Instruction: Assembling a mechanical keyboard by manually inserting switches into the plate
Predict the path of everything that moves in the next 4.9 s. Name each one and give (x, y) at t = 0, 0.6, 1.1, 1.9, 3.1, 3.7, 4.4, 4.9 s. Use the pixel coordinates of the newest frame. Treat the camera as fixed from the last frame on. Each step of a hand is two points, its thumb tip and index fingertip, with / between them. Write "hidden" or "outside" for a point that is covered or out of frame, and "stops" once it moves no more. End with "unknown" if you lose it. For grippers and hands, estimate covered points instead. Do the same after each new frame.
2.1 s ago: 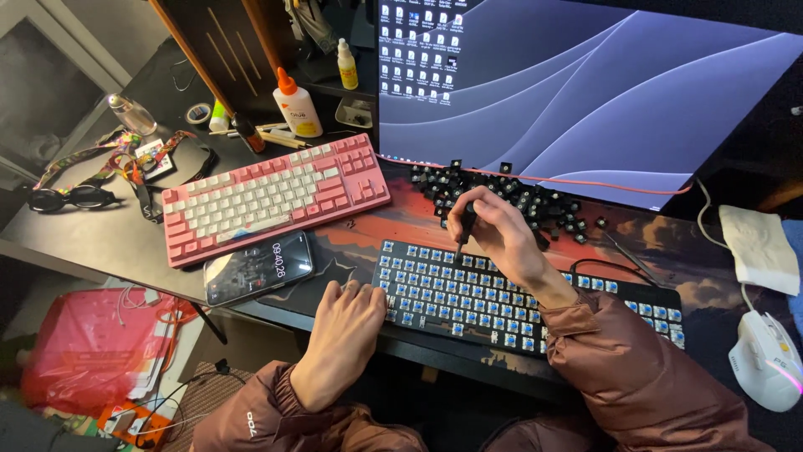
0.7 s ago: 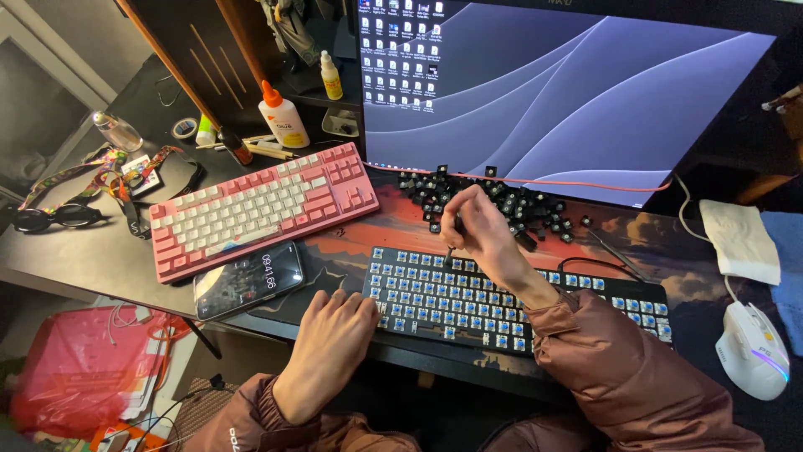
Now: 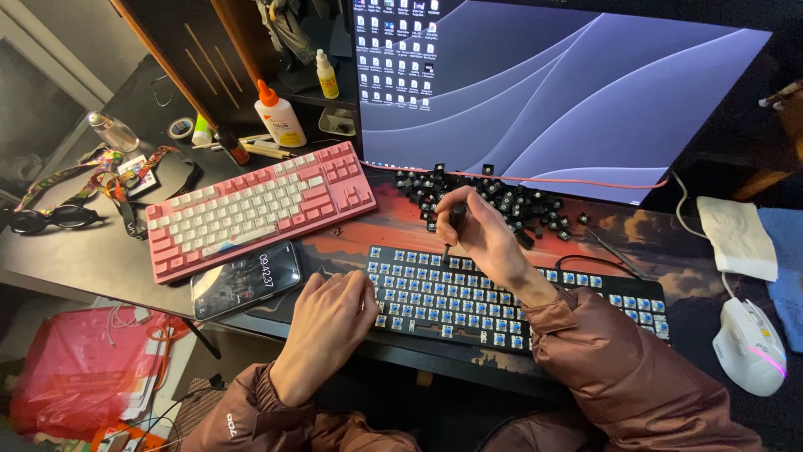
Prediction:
left hand: (371, 289)/(361, 301) (353, 298)/(355, 310) (355, 313)/(363, 307) (366, 343)/(378, 318) (351, 353)/(365, 324) (366, 348)/(373, 323) (367, 325)/(369, 326) (357, 334)/(371, 321)
right hand: (470, 197)/(440, 212) (473, 193)/(441, 211) (468, 195)/(444, 220) (457, 210)/(450, 207) (482, 196)/(452, 207) (482, 196)/(456, 200) (450, 218)/(453, 222) (446, 223)/(457, 222)

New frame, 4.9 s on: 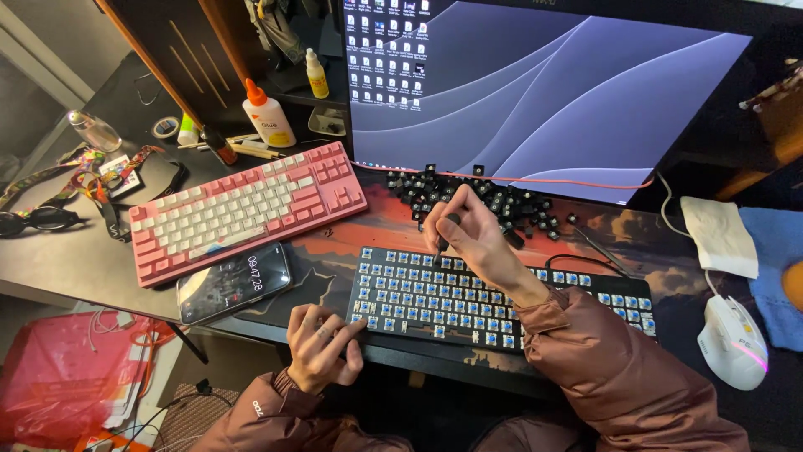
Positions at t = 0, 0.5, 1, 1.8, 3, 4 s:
black-handled screwdriver: (445, 236) (442, 237) (443, 236) (438, 238) (366, 294) (363, 303)
right hand: (439, 224)/(450, 222) (438, 224)/(444, 220) (436, 224)/(449, 217) (444, 213)/(437, 217) (377, 269)/(365, 292) (372, 280)/(340, 300)

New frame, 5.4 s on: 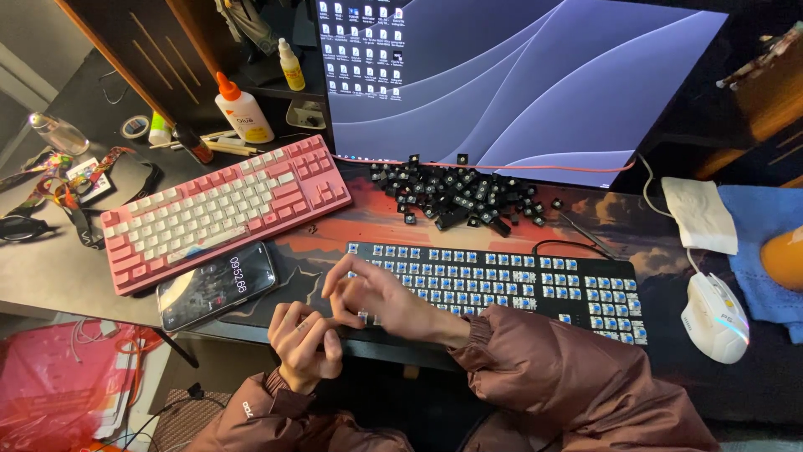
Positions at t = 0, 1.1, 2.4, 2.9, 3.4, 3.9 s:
black-handled screwdriver: (353, 299) (342, 306) (348, 299) (358, 306) (361, 276) (352, 288)
left hand: (325, 328)/(336, 332) (328, 322)/(337, 330) (327, 281)/(329, 275) (305, 255)/(303, 270) (292, 253)/(294, 239) (304, 246)/(305, 234)
right hand: (345, 289)/(327, 296) (341, 290)/(329, 324) (336, 308)/(337, 297) (330, 324)/(332, 299) (345, 277)/(347, 272) (335, 298)/(337, 286)

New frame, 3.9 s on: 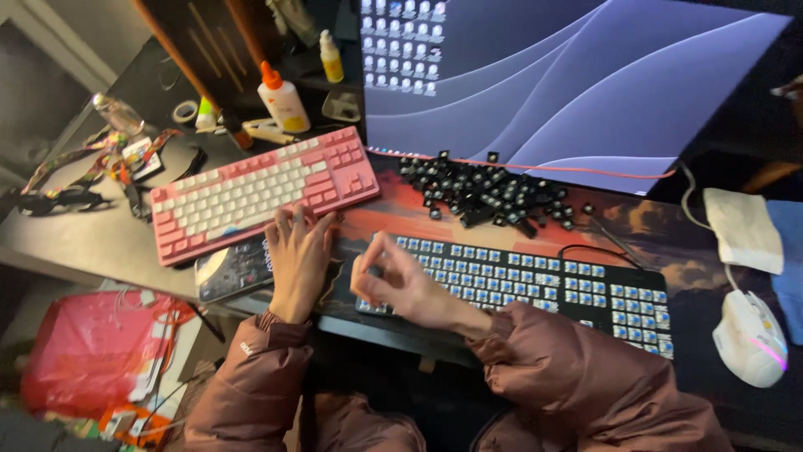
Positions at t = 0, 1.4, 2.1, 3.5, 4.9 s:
left hand: (331, 232)/(333, 220) (339, 226)/(334, 224) (364, 235)/(360, 228) (364, 233)/(366, 229) (363, 233)/(368, 229)
right hand: (358, 281)/(360, 270) (350, 296)/(353, 287) (372, 258)/(349, 289) (374, 255)/(338, 283) (382, 257)/(358, 290)

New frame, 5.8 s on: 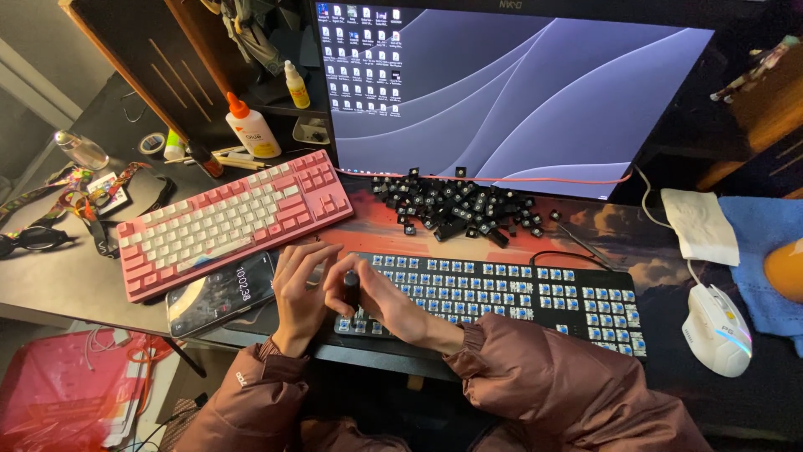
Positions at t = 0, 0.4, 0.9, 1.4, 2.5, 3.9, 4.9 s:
black-handled screwdriver: (353, 294) (345, 295) (352, 287) (449, 269) (483, 268) (487, 238) (487, 259)
left hand: (333, 252)/(337, 249) (334, 252)/(339, 249) (333, 254)/(315, 240) (400, 267)/(358, 228) (339, 258)/(338, 264) (338, 256)/(337, 265) (303, 243)/(307, 238)
right hand: (365, 262)/(329, 289) (341, 297)/(326, 297) (346, 295)/(337, 282) (412, 274)/(399, 266) (479, 269)/(485, 274) (500, 207)/(487, 233) (500, 245)/(488, 277)

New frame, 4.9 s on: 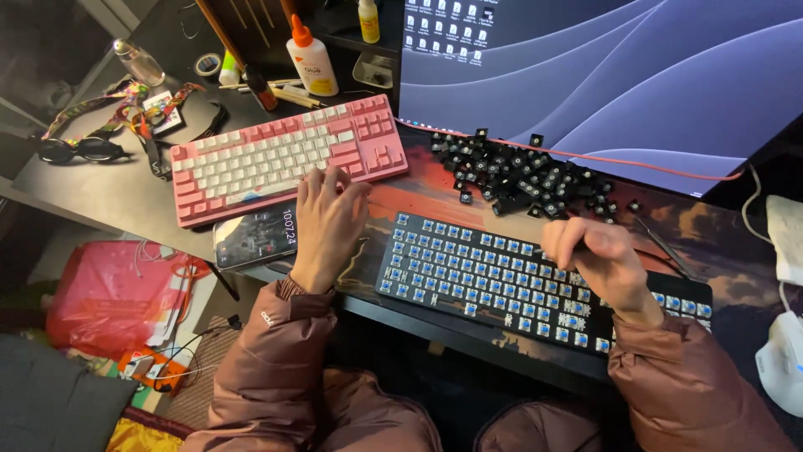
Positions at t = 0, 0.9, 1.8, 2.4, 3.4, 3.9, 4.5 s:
black-handled screwdriver: (567, 250) (569, 232) (573, 234) (579, 235) (571, 234) (574, 236) (581, 225)
left hand: (358, 196)/(363, 192) (373, 204)/(368, 198) (384, 191)/(385, 192) (374, 189)/(380, 189) (384, 212)/(384, 206) (379, 198)/(386, 195) (384, 193)/(393, 186)
right hand: (588, 237)/(563, 269) (593, 229)/(584, 217) (597, 231)/(578, 224) (592, 236)/(588, 218) (594, 234)/(582, 221) (595, 232)/(572, 227) (624, 208)/(579, 211)

